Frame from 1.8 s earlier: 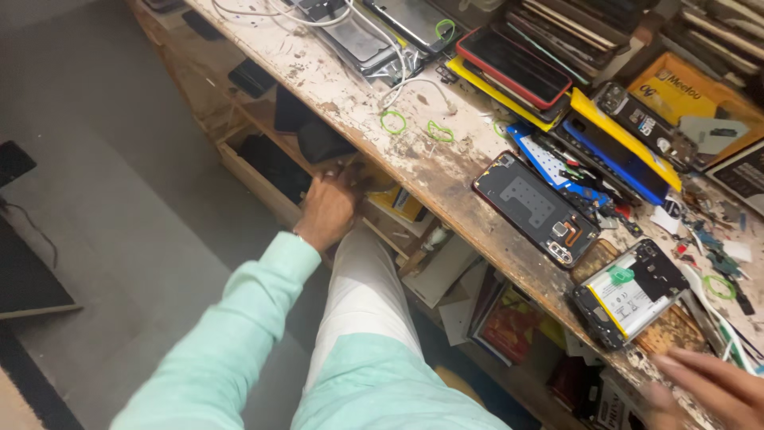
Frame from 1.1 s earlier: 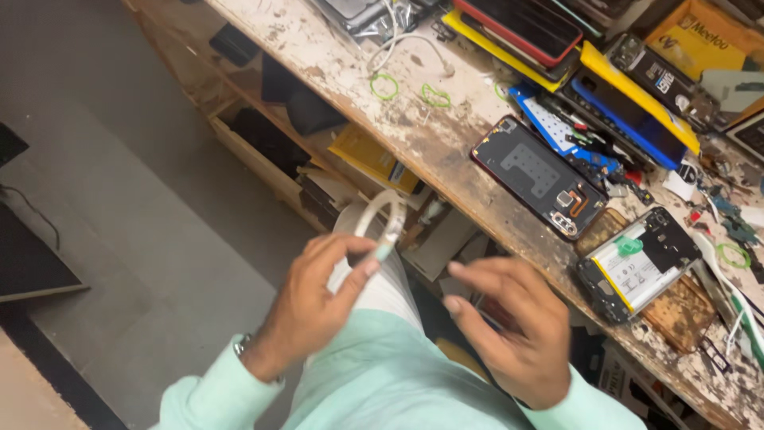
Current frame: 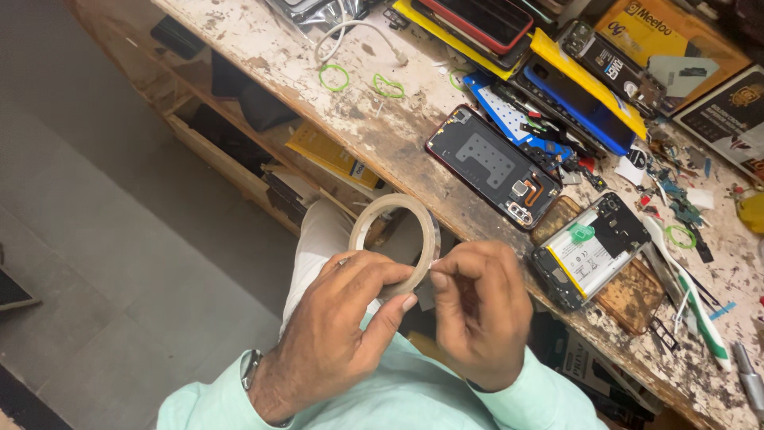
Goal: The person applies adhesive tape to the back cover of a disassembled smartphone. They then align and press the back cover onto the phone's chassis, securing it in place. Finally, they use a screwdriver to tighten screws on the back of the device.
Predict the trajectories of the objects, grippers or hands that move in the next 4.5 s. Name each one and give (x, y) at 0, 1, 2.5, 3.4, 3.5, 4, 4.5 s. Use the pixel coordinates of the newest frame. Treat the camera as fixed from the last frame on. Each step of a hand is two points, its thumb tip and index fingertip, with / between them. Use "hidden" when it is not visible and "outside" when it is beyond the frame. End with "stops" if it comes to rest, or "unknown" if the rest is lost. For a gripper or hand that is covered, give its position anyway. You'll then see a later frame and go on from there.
small piece of tape: hidden (418, 280) (485, 286) (545, 296) (547, 298) (558, 297) (552, 295)
left hand: (408, 305)/(405, 273) (402, 296)/(398, 270) (323, 185)/(324, 171) (504, 283)/(521, 250) (552, 308)/(570, 272) (554, 303)/(558, 284) (543, 299)/(537, 290)
right hand: (438, 270)/(446, 265) (418, 294)/(443, 262) (503, 294)/(502, 288) (564, 311)/(562, 302) (565, 311)/(566, 302) (559, 312)/(558, 304) (552, 302)/(568, 301)

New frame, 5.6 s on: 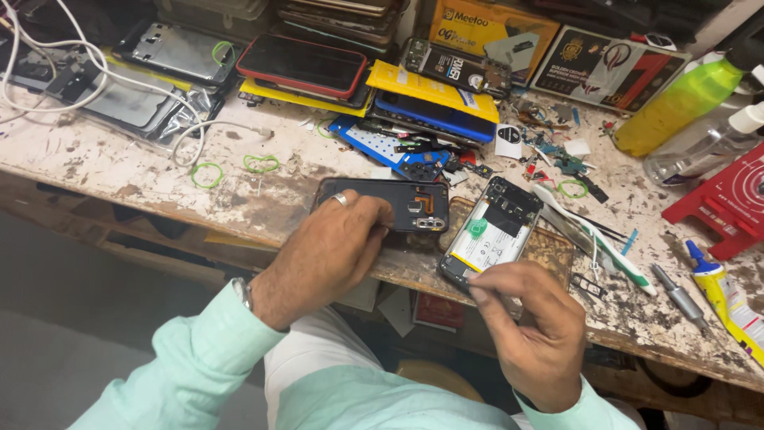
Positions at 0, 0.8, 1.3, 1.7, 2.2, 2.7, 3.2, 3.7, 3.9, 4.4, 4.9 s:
dark red phone back cover: (382, 204) (398, 207) (412, 207) (416, 203) (393, 180) (411, 182) (418, 191) (424, 183) (426, 182) (425, 193) (420, 189)
small piece of tape: (468, 282) (463, 240) (446, 226) (444, 223) (459, 219) (435, 221) hidden hidden hidden hidden hidden
left hand: (379, 234)/(382, 216) (394, 238)/(391, 213) (401, 246)/(398, 219) (405, 245)/(399, 219) (409, 244)/(411, 221) (405, 237)/(405, 204) (409, 234)/(402, 199) (407, 230)/(404, 194) (409, 231)/(407, 194) (408, 229)/(400, 191) (406, 232)/(400, 191)
right hand: (478, 291)/(481, 281) (470, 251)/(470, 239) (451, 236)/(452, 225) (449, 233)/(450, 224) (466, 235)/(469, 222) (446, 241)/(446, 230) (443, 231)/(444, 223) (446, 218)/(449, 206) (455, 214)/(461, 197) (450, 226)/(445, 220) (449, 215)/(457, 197)

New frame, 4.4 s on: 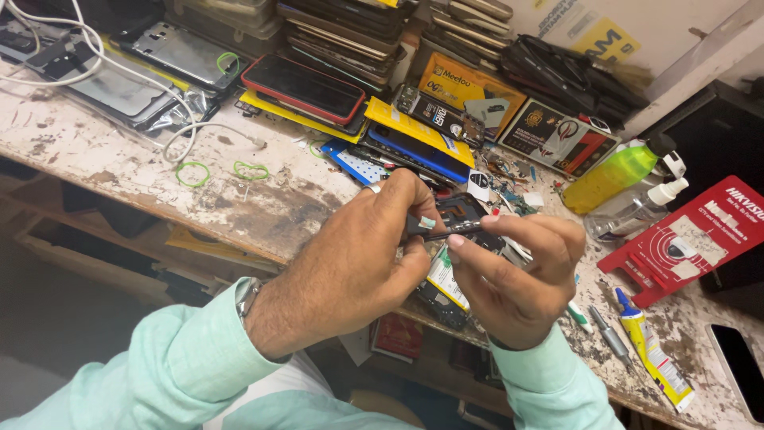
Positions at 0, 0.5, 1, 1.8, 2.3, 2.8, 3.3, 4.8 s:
dark red phone back cover: (430, 217) (426, 213) (431, 209) (426, 215) (429, 221) (409, 198) (412, 196) (400, 207)
left hand: (419, 245)/(418, 211) (418, 247)/(420, 210) (420, 250)/(424, 218) (423, 251)/(434, 218) (425, 250)/(448, 210) (404, 215)/(407, 161) (399, 215)/(408, 170) (369, 257)/(390, 236)
right hand: (448, 249)/(452, 241) (450, 239)/(464, 222) (458, 235)/(509, 198) (448, 226)/(463, 215) (460, 224)/(472, 220) (459, 245)/(467, 239) (427, 241)/(429, 237) (458, 282)/(465, 275)

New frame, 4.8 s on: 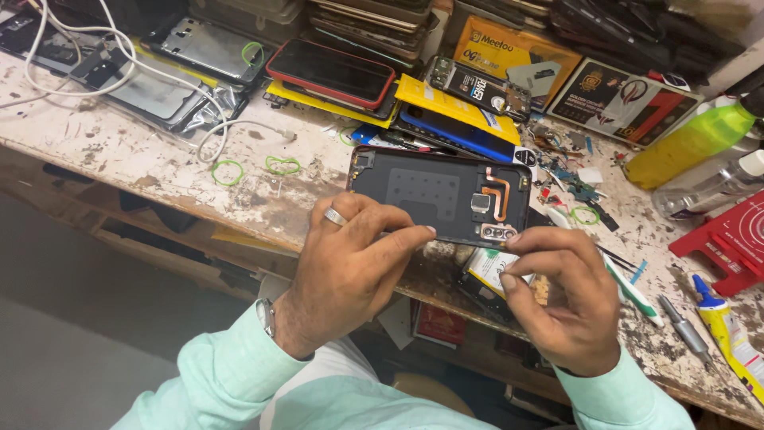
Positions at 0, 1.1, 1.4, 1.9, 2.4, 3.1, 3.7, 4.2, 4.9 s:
dark red phone back cover: (438, 197) (445, 205) (444, 200) (445, 198) (439, 201) (439, 207) (429, 211) (411, 201) (402, 216)
small piece of tape: hidden hidden hidden hidden hidden hidden (468, 232) (450, 216) hidden
left hand: (405, 254)/(428, 232) (393, 235)/(346, 195) (376, 234)/(383, 218) (373, 236)/(385, 220) (373, 237)/(377, 224) (365, 244)/(380, 231) (385, 228)/(380, 213) (367, 218)/(360, 203) (357, 228)/(356, 217)
right hand: (506, 277)/(515, 270) (501, 282)/(512, 277) (502, 281)/(512, 276) (501, 283)/(510, 276) (498, 284)/(507, 276) (495, 289)/(501, 281) (507, 272)/(509, 266) (528, 262)/(527, 255) (532, 287)/(532, 282)

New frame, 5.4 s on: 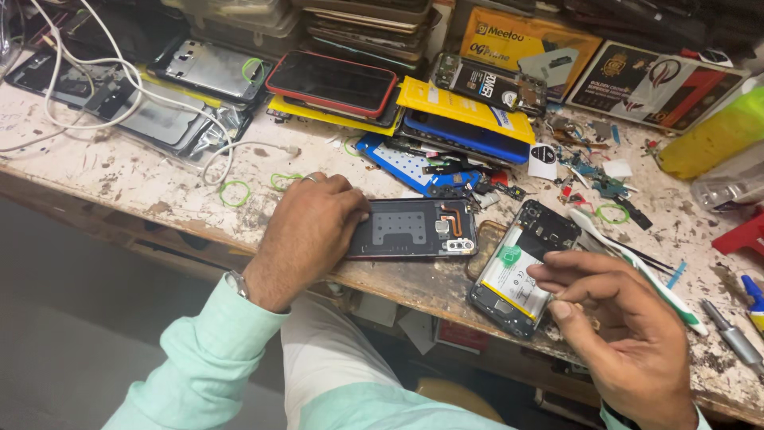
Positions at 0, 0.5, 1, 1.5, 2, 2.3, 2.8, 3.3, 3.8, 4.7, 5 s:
dark red phone back cover: (403, 228) (411, 230) (411, 233) (411, 234) (410, 235) (410, 234) (410, 232) (450, 212) (532, 180) (548, 141) (569, 108)
small piece of tape: hidden hidden hidden hidden hidden hidden hidden hidden (580, 259) (621, 183) (718, 101)
left hand: (361, 215)/(359, 212) (402, 227)/(402, 216) (411, 244)/(412, 224) (408, 257)/(408, 246) (409, 259)/(410, 258) (406, 262)/(407, 260) (402, 264)/(409, 254) (426, 278)/(449, 246) (488, 233)/(518, 223) (528, 191)/(554, 181) (536, 156)/(552, 144)
right hand: (559, 305)/(560, 300) (530, 300)/(535, 293) (507, 294)/(511, 288) (481, 284)/(486, 273) (477, 268)/(484, 256) (499, 279)/(503, 268) (499, 264)/(503, 255) (541, 257)/(536, 250) (606, 271)/(618, 260) (634, 194)/(633, 184) (722, 121)/(730, 115)

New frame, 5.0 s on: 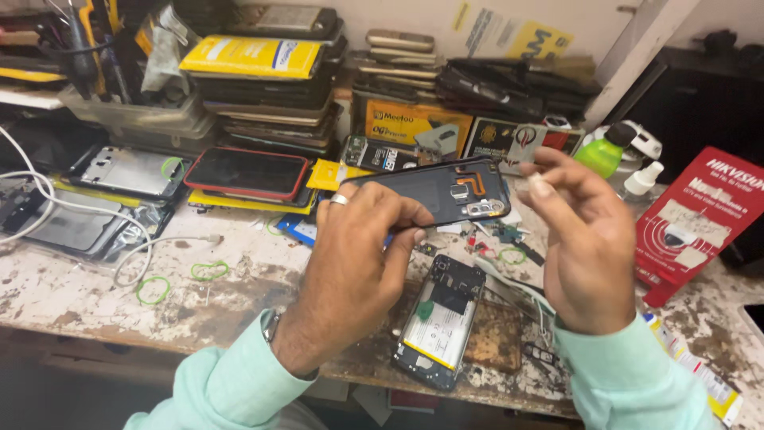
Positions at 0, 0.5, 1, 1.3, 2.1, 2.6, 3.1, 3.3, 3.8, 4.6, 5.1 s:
dark red phone back cover: (427, 196) (443, 181) (446, 178) (446, 176) (447, 170) (442, 183) (364, 240) (330, 283) (357, 255) (501, 282) (560, 294)
small piece of tape: (532, 178) (445, 229) (445, 232) (446, 232) (440, 236) (440, 234) (398, 263) (382, 274) (353, 293) (478, 277) (557, 304)
left hand: (412, 235)/(421, 224) (431, 230)/(431, 213) (438, 240)/(440, 222) (436, 240)/(443, 221) (432, 243)/(437, 227) (431, 251)/(433, 235) (354, 294)/(364, 277) (325, 336)/(343, 302) (341, 308)/(343, 273) (471, 293)/(474, 267) (492, 298)/(483, 276)
right hand: (540, 192)/(543, 187) (462, 237)/(462, 227) (461, 231)/(465, 222) (461, 231)/(466, 222) (456, 227)/(488, 216) (460, 226)/(491, 208) (551, 306)/(568, 280) (528, 381)/(538, 354) (547, 372)/(559, 351) (514, 359)/(559, 281) (533, 368)/(573, 286)

